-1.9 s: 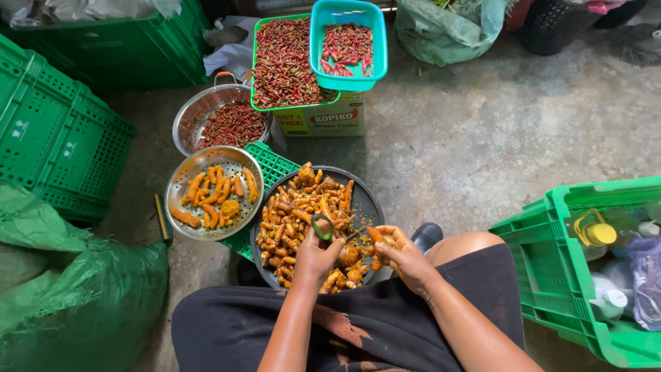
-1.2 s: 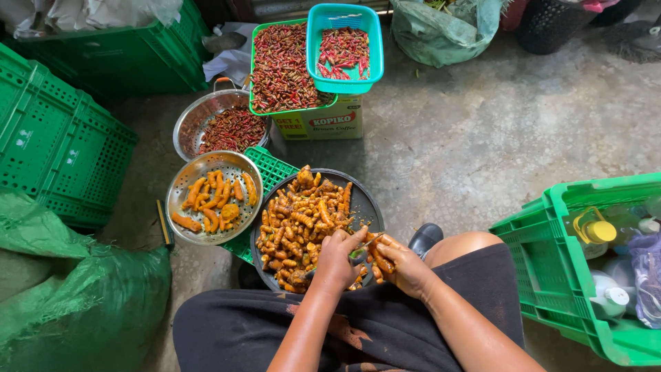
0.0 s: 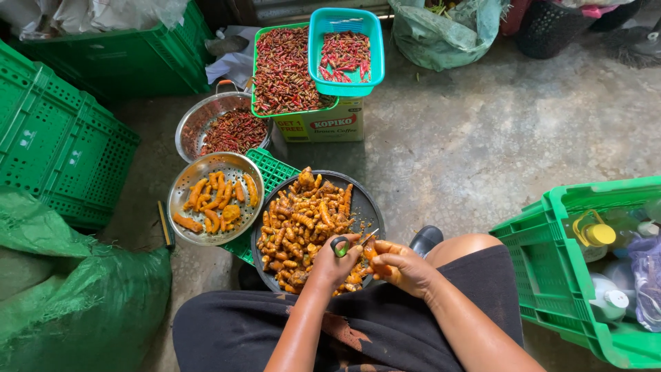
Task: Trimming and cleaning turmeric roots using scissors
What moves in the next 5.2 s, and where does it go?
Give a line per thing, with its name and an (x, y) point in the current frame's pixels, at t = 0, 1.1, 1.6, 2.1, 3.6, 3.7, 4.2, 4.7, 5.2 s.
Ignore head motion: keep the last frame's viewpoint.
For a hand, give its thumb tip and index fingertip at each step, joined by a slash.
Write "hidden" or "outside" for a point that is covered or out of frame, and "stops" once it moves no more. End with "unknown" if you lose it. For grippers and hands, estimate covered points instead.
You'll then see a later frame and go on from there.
orange turmeric root: (371, 254) (376, 253) (377, 254) (380, 248) (376, 251) (376, 251) (379, 253) (384, 246) (390, 242)
left hand: (361, 250)/(358, 241) (354, 253)/(350, 256) (354, 257)/(351, 255) (359, 253)/(357, 255) (364, 258)/(362, 256) (364, 258)/(363, 257) (365, 257)/(364, 254) (366, 256)/(363, 253) (368, 248)/(366, 248)
right hand: (372, 261)/(369, 247) (378, 258)/(370, 232) (381, 259)/(371, 234) (366, 252)/(368, 233) (365, 256)/(369, 232) (365, 256)/(369, 234) (367, 253)/(374, 240) (367, 249)/(373, 230) (372, 245)/(381, 232)

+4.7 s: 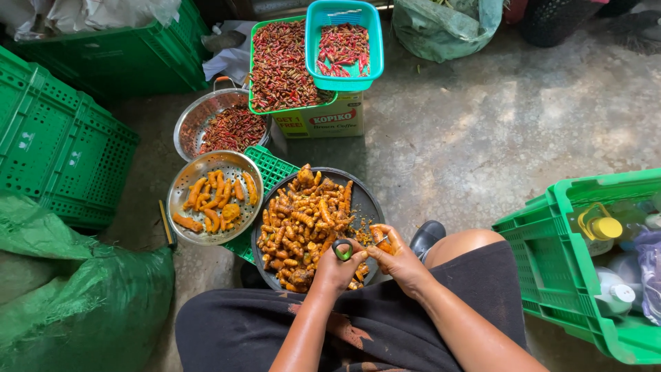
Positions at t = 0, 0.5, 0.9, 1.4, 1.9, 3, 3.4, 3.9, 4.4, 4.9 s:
orange turmeric root: (384, 244) (391, 240) (386, 234) (384, 234) (386, 234) (386, 255) (387, 254) (389, 252) (385, 258) (388, 258)
left hand: (366, 253)/(364, 251) (368, 246)/(366, 246) (365, 244)/(364, 244) (367, 252)/(367, 247) (373, 250)/(369, 246) (368, 255)/(365, 251) (360, 249)/(358, 246) (359, 248)/(356, 247) (348, 247)/(345, 246) (366, 256)/(363, 256)
right hand: (367, 247)/(373, 228) (372, 243)/(381, 230) (368, 239)/(376, 218) (366, 241)/(370, 222) (365, 239)/(375, 219) (389, 231)/(376, 238) (391, 233)/(379, 240) (395, 232)/(385, 234) (388, 240)/(382, 240) (393, 243)/(388, 243)

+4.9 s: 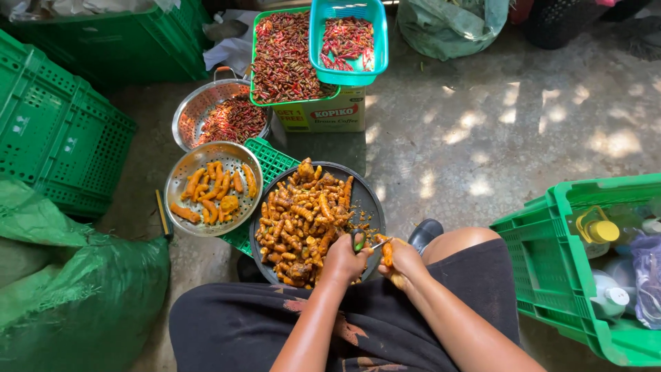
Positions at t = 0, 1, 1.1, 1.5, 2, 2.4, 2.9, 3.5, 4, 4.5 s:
green and black scissors: (362, 246) (364, 248) (360, 246) (354, 241) (347, 237) (360, 246) (356, 242) (347, 238) stops
left hand: (365, 251)/(362, 251) (377, 253)/(377, 242) (364, 247)/(361, 230) (365, 245)/(364, 242) (355, 237)/(351, 237) (372, 253)/(372, 232) (367, 246)/(369, 233) (362, 244)/(361, 228) (366, 243)/(359, 231) (359, 242)/(352, 226)
right hand: (393, 240)/(387, 239) (386, 240)/(378, 241) (382, 241)/(374, 243) (382, 242)/(373, 241) (381, 238)/(370, 237) (379, 235)/(373, 234) (376, 238)/(370, 238) (376, 232)/(372, 240) (377, 231)/(369, 233) (378, 232)/(369, 233)

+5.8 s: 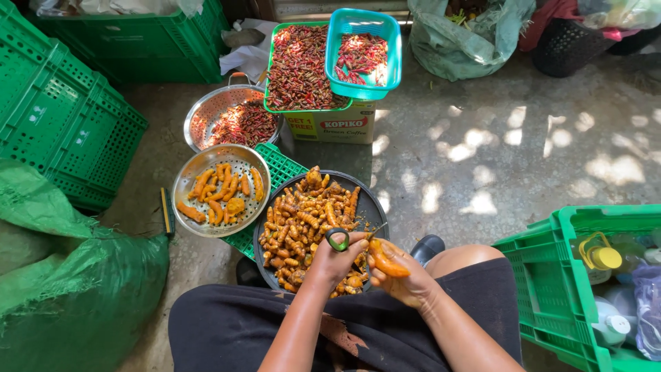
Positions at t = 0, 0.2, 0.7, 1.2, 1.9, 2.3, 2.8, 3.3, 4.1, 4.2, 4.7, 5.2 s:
green and black scissors: (348, 239) (354, 244) (361, 249) (360, 248) (358, 249) (353, 244) (351, 239) (353, 255) (353, 253) (353, 252) (356, 258) (358, 259)
orange turmeric root: (387, 261) (383, 260) (385, 245) (389, 243) (393, 244) (392, 259) (405, 248) (392, 259) (384, 282) (385, 283) (386, 277) (384, 283)
left hand: (366, 243)/(368, 236) (364, 251)/(371, 231) (370, 253)/(375, 229) (376, 251)/(374, 233) (378, 250)/(373, 228) (365, 247)/(362, 225) (366, 245)/(366, 235) (351, 257)/(355, 234) (356, 253)/(355, 254) (349, 255)/(354, 254) (353, 262)/(360, 255) (354, 260)/(358, 254)
right hand: (381, 245)/(370, 247) (386, 241)/(373, 234) (381, 244)/(378, 234) (381, 243)/(383, 231) (379, 244)/(384, 237) (393, 237)/(374, 225) (430, 228)/(388, 243) (405, 231)/(374, 218) (376, 250)/(358, 245) (376, 251)/(358, 245) (392, 238)/(368, 253) (382, 244)/(370, 280)

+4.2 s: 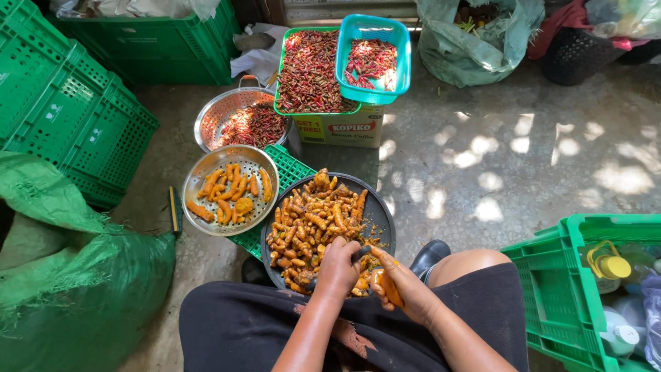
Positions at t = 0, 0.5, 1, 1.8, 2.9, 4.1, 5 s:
green and black scissors: (357, 255) (361, 261) (363, 262) (366, 259) (363, 254) (343, 238) (336, 248)
left hand: (354, 258)/(358, 257) (357, 265)/(364, 258) (358, 263)/(362, 257) (360, 263)/(360, 261) (363, 258)/(356, 259) (346, 241)/(343, 247) (341, 255)/(337, 257)
right hand: (381, 253)/(363, 248) (397, 241)/(373, 256) (387, 247)/(375, 282) (383, 255)/(370, 271) (389, 255)/(365, 253) (363, 302)/(367, 251) (385, 277)/(360, 253)

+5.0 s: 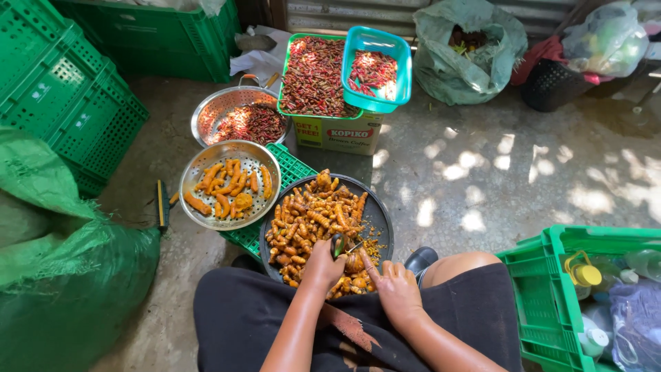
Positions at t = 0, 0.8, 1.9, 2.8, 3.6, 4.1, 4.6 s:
green and black scissors: (340, 247) (332, 246) (283, 256) (302, 259) (301, 264) (310, 260) (301, 266)
left hand: (345, 254)/(340, 256) (342, 258)/(348, 253) (284, 263)/(282, 245) (315, 259)/(316, 251) (315, 262)/(317, 255) (325, 264)/(328, 260) (314, 264)/(314, 259)
right hand: (386, 277)/(363, 253) (360, 280)/(352, 270) (331, 252)/(332, 245) (381, 261)/(386, 260) (373, 255)/(378, 252) (364, 278)/(351, 254) (372, 260)/(371, 262)

